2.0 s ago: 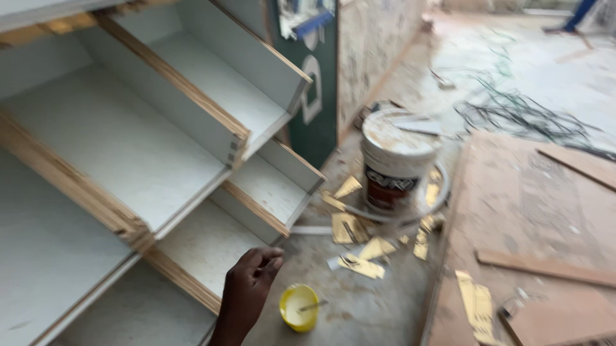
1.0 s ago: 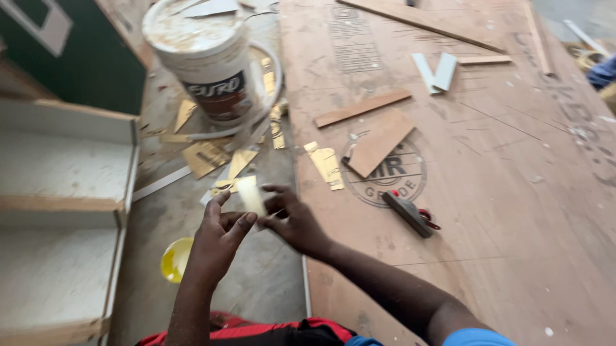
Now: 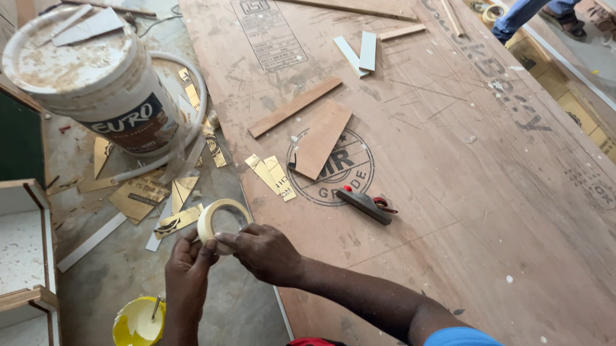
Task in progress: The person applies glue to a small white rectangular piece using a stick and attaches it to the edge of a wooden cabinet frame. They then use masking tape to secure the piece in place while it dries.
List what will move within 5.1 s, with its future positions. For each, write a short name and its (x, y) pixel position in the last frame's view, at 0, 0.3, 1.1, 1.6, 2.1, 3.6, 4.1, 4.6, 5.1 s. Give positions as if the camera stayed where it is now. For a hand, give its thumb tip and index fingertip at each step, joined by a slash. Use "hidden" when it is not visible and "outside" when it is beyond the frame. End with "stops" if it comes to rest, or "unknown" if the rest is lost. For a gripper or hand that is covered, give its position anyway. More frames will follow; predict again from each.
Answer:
masking tape roll: (224, 224) (267, 215) (317, 191) stops
small gold and white laminate strip: (64, 185) (64, 185) (64, 185) (64, 185) (64, 185) (64, 185) (64, 185) (64, 185) (93, 181)
left hand: (211, 240)/(206, 226) (203, 246)/(202, 239) (119, 264)/(114, 256) (97, 242)/(97, 239) (153, 222)/(152, 211) outside (80, 2)/(94, 7) (93, 153)/(84, 163) (100, 183)/(94, 195)
right hand: (235, 252)/(220, 234) (269, 239)/(259, 228) (306, 263)/(288, 232) (290, 251)/(264, 220) (264, 230)/(250, 211) outside outside (83, 29)/(83, 24) (90, 49)/(94, 43)

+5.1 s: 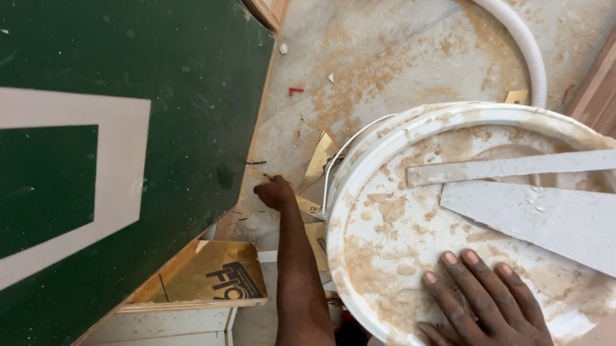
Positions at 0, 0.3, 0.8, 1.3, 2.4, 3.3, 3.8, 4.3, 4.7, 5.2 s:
small gold and white laminate strip: (270, 179) (281, 170) outside outside outside hidden hidden hidden hidden hidden
left hand: (275, 176)/(264, 187) (292, 177)/(290, 181) outside/(311, 335) outside outside unknown
right hand: (418, 326)/(429, 276) (416, 316)/(423, 269) outside outside outside unknown

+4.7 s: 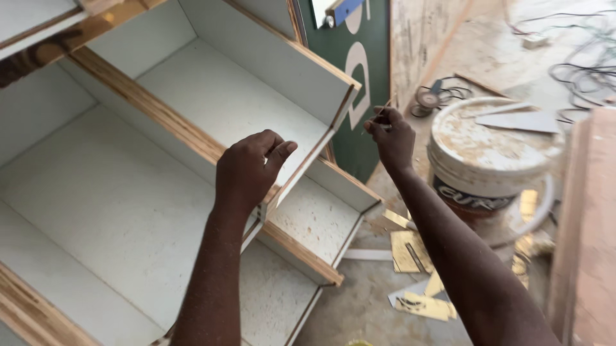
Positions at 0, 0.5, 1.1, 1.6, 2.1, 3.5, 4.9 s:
small gold and white laminate strip: (381, 111) (352, 125) (371, 196) (357, 135) (346, 131) (349, 132) (423, 341)
left hand: (295, 143)/(281, 151) (344, 121)/(349, 79) (344, 106)/(344, 80) (348, 101)/(345, 95) (348, 98)/(348, 92) (345, 105)/(348, 98) unknown
right hand: (368, 123)/(376, 110) (348, 134)/(355, 128) (370, 206)/(374, 202) (354, 142)/(358, 136) (340, 141)/(346, 137) (342, 140)/(346, 136) outside/(431, 345)

